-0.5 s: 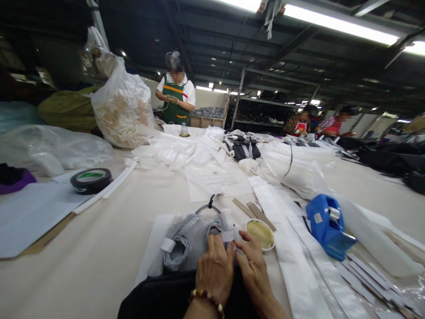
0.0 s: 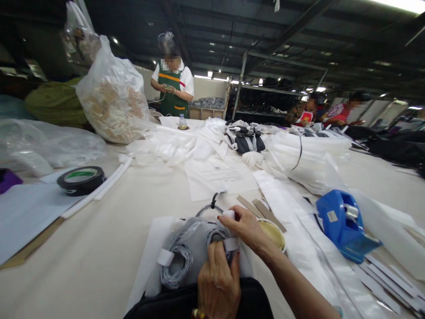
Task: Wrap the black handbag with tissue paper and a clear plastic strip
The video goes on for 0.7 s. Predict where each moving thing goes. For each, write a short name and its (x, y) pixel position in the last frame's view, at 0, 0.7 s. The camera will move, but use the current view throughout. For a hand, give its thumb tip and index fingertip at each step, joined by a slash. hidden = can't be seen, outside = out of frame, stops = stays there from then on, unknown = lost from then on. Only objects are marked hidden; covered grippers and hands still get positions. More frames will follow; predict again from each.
left hand: (231, 254)/(225, 241) (238, 256)/(241, 240)

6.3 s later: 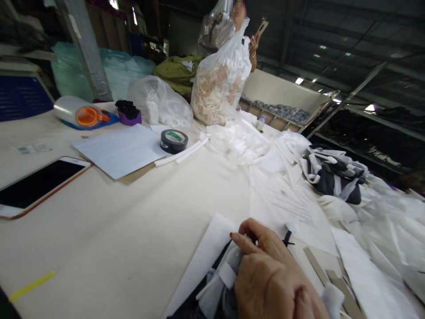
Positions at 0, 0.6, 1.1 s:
black handbag with grey straps: (229, 292) (258, 306) outside
left hand: (291, 282)/(301, 285) (242, 259)/(234, 265) (240, 267)/(235, 272)
right hand: (235, 234)/(242, 243) (243, 235)/(236, 238) (237, 231)/(231, 226)

